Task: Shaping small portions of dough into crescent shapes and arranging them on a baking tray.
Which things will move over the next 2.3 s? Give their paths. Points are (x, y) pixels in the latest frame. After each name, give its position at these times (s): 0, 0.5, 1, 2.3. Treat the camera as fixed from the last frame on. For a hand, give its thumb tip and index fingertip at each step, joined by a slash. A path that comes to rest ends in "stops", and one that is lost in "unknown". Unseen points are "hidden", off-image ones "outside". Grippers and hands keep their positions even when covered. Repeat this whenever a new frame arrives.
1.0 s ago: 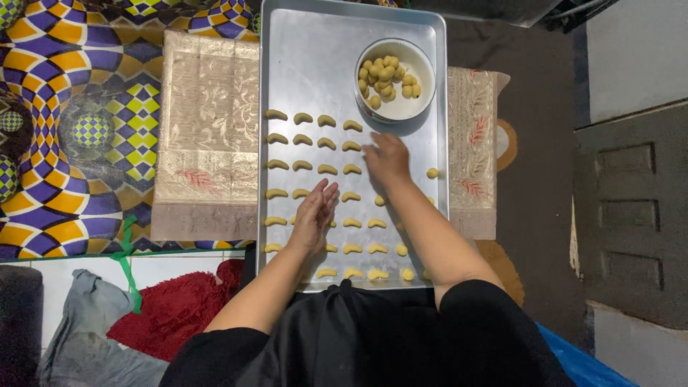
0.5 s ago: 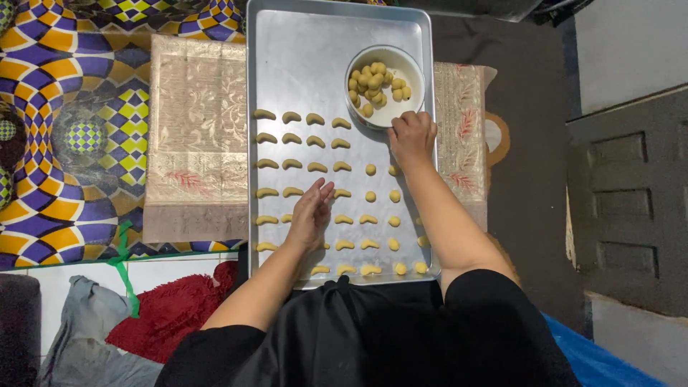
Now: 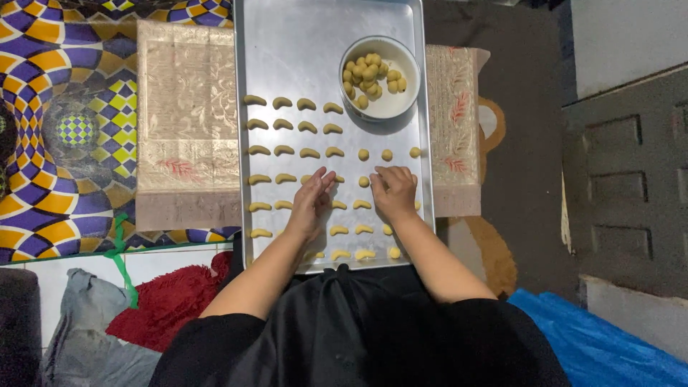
small yellow dough ball: (364, 182) (364, 182) (337, 221) (342, 253)
left hand: (317, 176)/(321, 168) (322, 183)/(328, 175) (317, 185)/(326, 183) (304, 192)/(366, 197)
right hand: (371, 175)/(373, 170) (369, 198)/(370, 189) (335, 218)/(337, 202) (317, 253)/(342, 191)

